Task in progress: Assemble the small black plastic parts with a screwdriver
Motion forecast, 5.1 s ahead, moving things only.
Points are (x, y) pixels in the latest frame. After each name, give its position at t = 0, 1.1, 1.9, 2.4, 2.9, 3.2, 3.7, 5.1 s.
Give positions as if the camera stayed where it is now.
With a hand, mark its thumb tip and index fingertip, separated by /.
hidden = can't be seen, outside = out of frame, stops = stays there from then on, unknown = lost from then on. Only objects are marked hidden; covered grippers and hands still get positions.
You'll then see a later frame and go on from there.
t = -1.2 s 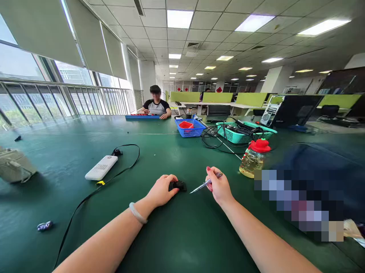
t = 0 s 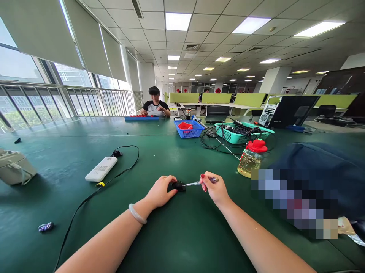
slim silver screwdriver: (201, 183) (197, 187) (194, 193) (192, 197) (192, 193) (193, 194) (187, 201) (186, 206)
right hand: (201, 174)/(201, 186) (191, 183)/(193, 192) (189, 189)/(189, 196) (186, 195)/(187, 200) (185, 192)/(187, 199) (185, 193)/(188, 200) (180, 201)/(185, 204) (181, 202)/(184, 209)

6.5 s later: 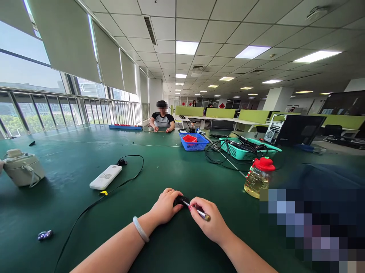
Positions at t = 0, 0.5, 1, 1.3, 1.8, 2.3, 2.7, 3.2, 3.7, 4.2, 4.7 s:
slim silver screwdriver: (197, 211) (196, 216) (195, 218) (194, 220) (186, 233) (194, 215) (197, 217) (193, 226) (194, 221) stops
right hand: (191, 207)/(192, 213) (190, 211)/(191, 219) (189, 213)/(191, 221) (189, 215)/(190, 223) (181, 227)/(184, 233) (186, 209)/(192, 219) (190, 212)/(193, 222) (187, 222)/(192, 229) (189, 214)/(193, 222) (188, 221)/(193, 228) (187, 218)/(192, 225)

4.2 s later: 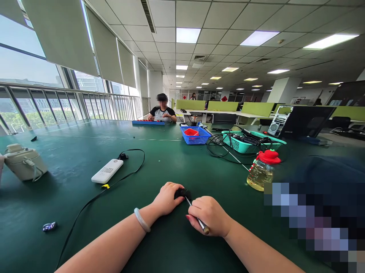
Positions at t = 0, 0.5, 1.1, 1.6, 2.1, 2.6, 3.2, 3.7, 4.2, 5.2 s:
slim silver screwdriver: (197, 217) (195, 215) (203, 190) (205, 185) (206, 188) (193, 202) (197, 192) (198, 191) (202, 184) (199, 185)
left hand: (182, 198)/(184, 191) (181, 198)/(184, 191) (182, 199)/(185, 190) (182, 201)/(186, 191) (183, 202)/(186, 190) (183, 201)/(186, 189) (183, 202)/(186, 191) (184, 196)/(188, 186) (176, 188)/(182, 181) (179, 191)/(180, 185)
right hand: (189, 214)/(195, 220) (189, 211)/(193, 218) (197, 189)/(196, 188) (206, 180)/(202, 184) (205, 182)/(206, 187) (190, 201)/(190, 206) (194, 190)/(194, 196) (195, 189)/(195, 195) (199, 183)/(196, 183) (198, 184)/(195, 185)

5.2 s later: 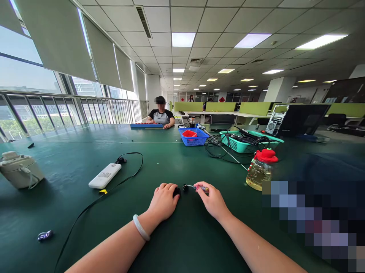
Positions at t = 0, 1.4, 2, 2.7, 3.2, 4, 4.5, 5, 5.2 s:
black plastic housing: (176, 192) (134, 224) (107, 204) (101, 202) (91, 212) (85, 208) (94, 197) (94, 209) (93, 214)
small black plastic insert: (185, 188) hidden hidden hidden (99, 208) (92, 215) (92, 215) (92, 219) (94, 216)
left hand: (178, 194)/(179, 187) (137, 226)/(139, 222) (115, 205)/(114, 202) (109, 203)/(107, 198) (89, 216)/(97, 202) (85, 206)/(92, 198) (93, 196)/(99, 190) (99, 206)/(102, 199) (96, 217)/(100, 206)
right hand: (197, 186)/(193, 187) (207, 180)/(202, 186) (202, 185)/(198, 191) (201, 186)/(197, 191) stops

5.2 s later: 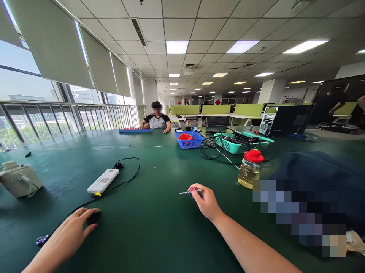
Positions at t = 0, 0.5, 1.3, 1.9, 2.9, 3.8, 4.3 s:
black plastic housing: (92, 218) (83, 219) (87, 213) (80, 217) (89, 204) (96, 211) (97, 214)
small black plastic insert: (93, 221) (95, 213) (94, 216) (94, 216) (94, 216) hidden hidden
left hand: (95, 221)/(99, 211) (88, 216)/(90, 215) (92, 211)/(97, 205) (81, 217)/(80, 222) (92, 206)/(91, 209) (100, 210)/(96, 202) (101, 211)/(98, 207)

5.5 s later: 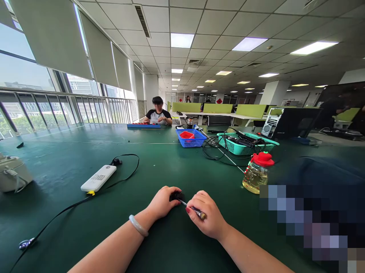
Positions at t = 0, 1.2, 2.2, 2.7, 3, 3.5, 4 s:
slim silver screwdriver: (194, 209) (185, 216) (196, 203) (189, 219) (189, 219) (190, 216) (191, 215)
right hand: (188, 207)/(189, 214) (183, 215)/(183, 218) (191, 197)/(194, 208) (182, 217)/(186, 228) (181, 218)/(187, 227) (180, 222)/(186, 222) (185, 211)/(187, 220)

